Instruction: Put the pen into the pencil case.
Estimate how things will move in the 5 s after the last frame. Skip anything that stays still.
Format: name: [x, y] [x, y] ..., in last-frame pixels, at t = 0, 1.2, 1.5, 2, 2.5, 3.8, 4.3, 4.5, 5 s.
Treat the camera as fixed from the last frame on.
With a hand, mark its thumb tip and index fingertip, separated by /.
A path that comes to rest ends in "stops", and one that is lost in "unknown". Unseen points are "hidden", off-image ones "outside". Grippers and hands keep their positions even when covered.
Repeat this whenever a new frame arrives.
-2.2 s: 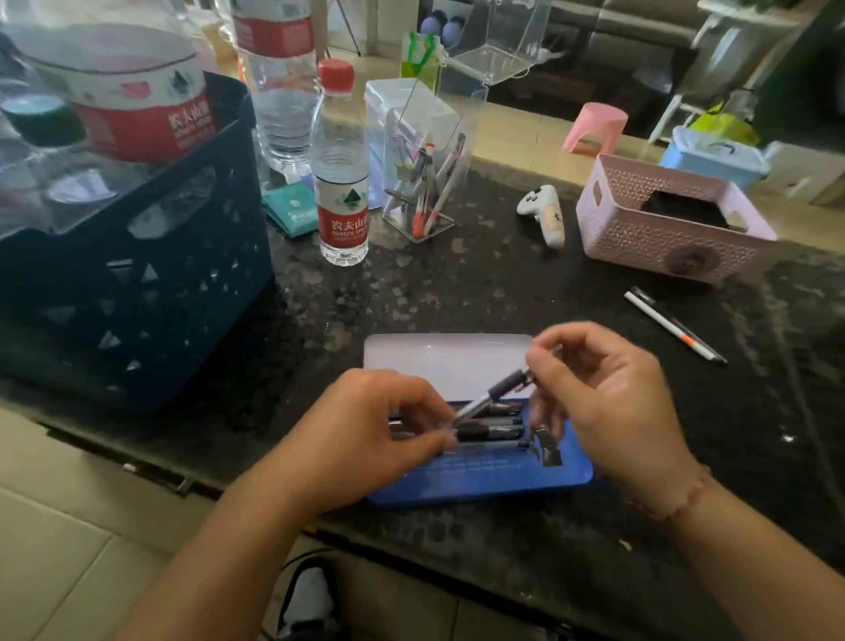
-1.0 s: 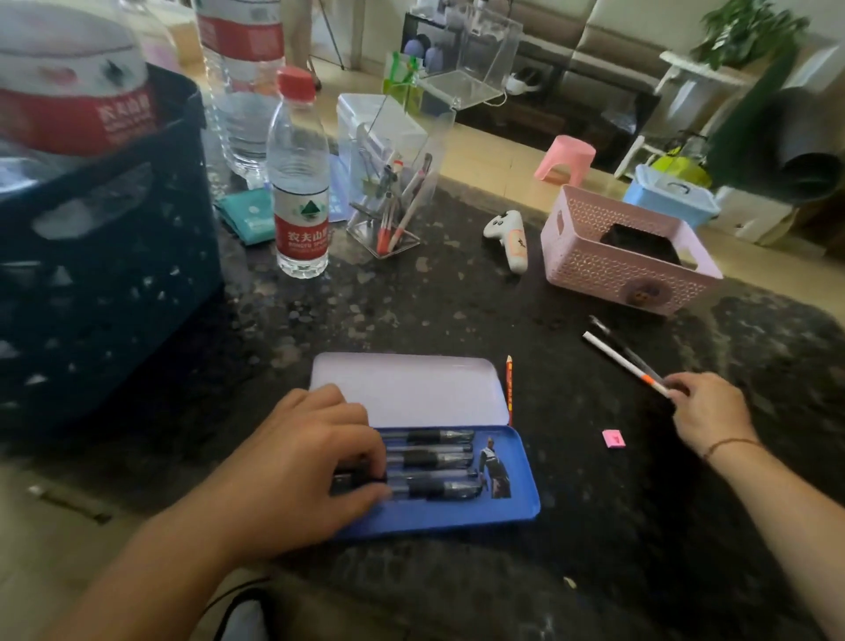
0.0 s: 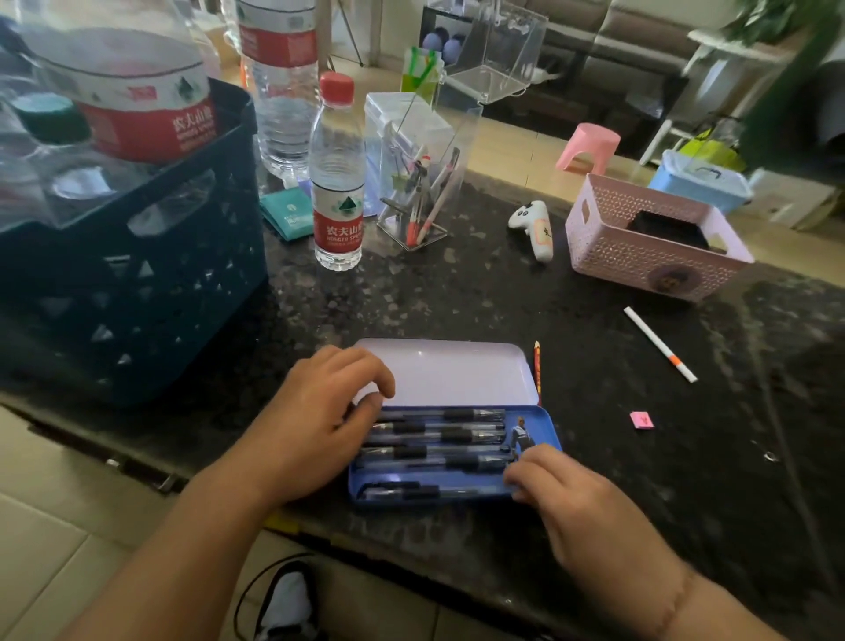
black gel pen: [434, 492] [436, 474] stops
white pen with orange band: [660, 345] [622, 339] [476, 483] [431, 487] stops
short red pencil: [537, 370] [537, 370] [537, 370] [537, 370] [531, 357] [460, 468] [471, 466] stops
small pink eraser: [642, 420] [642, 420] [642, 420] [642, 420] [642, 420] [642, 420] [613, 418] [534, 429] [528, 431]
left hand: [384, 393]/[395, 399] [419, 469]/[425, 413] [411, 461]/[420, 413] [414, 489]/[426, 405] [403, 473]/[416, 402] [383, 380]/[367, 336] [373, 345]/[367, 318] [353, 322]/[353, 304] [333, 307]/[361, 334]
right hand: [518, 490]/[502, 489] [659, 379]/[656, 376] [541, 470]/[536, 462] [537, 364]/[550, 382] [528, 356]/[537, 374] [483, 461]/[492, 450] [621, 427]/[606, 409] [540, 438]/[531, 425] [617, 374]/[587, 388]

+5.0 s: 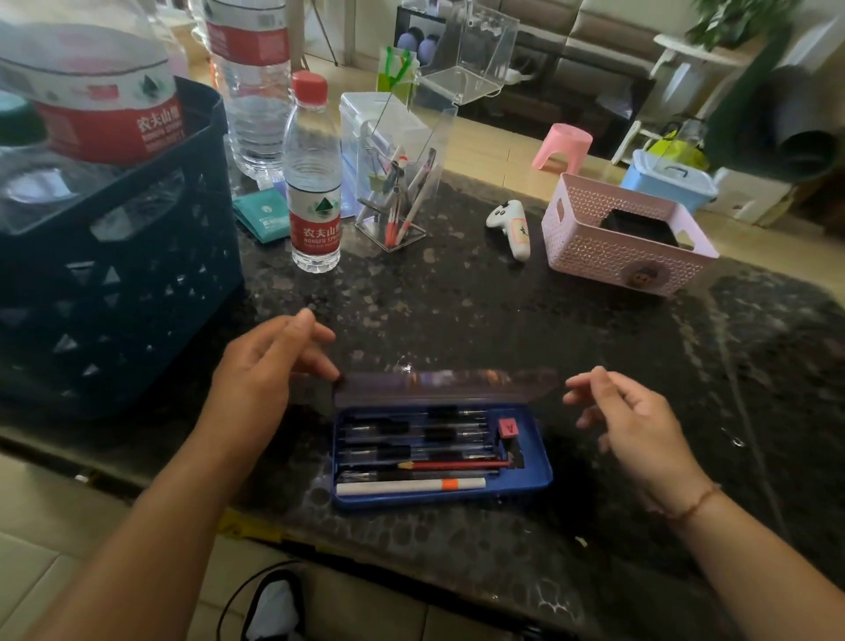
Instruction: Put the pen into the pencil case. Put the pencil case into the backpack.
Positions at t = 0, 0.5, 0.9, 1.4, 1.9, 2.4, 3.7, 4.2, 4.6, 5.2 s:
blue tin pencil case: [441, 443] [450, 447] [458, 453] [540, 338] outside hidden hidden hidden hidden hidden
left hand: [310, 310]/[340, 337] [457, 518]/[430, 380] [441, 479]/[366, 360] [472, 330]/[458, 309] outside unknown
right hand: [592, 368]/[564, 383] [417, 434]/[417, 393] [478, 430]/[526, 379] [586, 347]/[596, 364] outside unknown

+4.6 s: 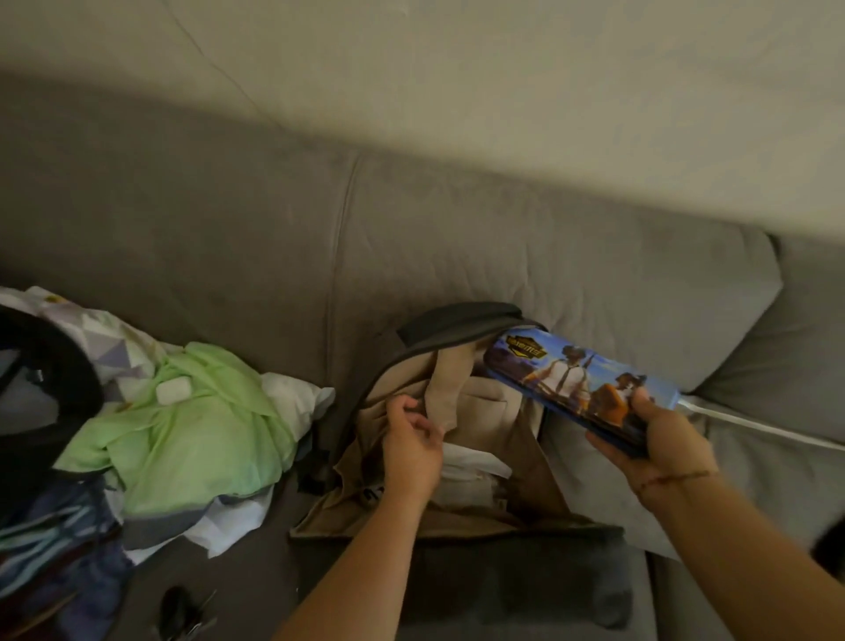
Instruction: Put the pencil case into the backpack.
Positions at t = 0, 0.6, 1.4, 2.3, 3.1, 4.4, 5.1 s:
blue tin pencil case: [581, 385] [588, 392] [580, 355] [452, 398] [471, 397] stops
dark backpack with tan lining: [459, 489] [487, 498] [462, 469] [456, 472] [434, 471] [446, 484] [433, 473]
left hand: [442, 427]/[419, 400] [442, 379]/[441, 358] [404, 371]/[457, 312] [418, 404]/[453, 321] [399, 409]/[420, 342] [401, 411]/[402, 400] [344, 466]/[370, 382]
right hand: [630, 389]/[628, 394] [644, 397]/[648, 396] [609, 382]/[620, 341] [487, 425]/[472, 403] [443, 378]/[431, 373] [455, 399]/[461, 394] [514, 404]/[519, 344]

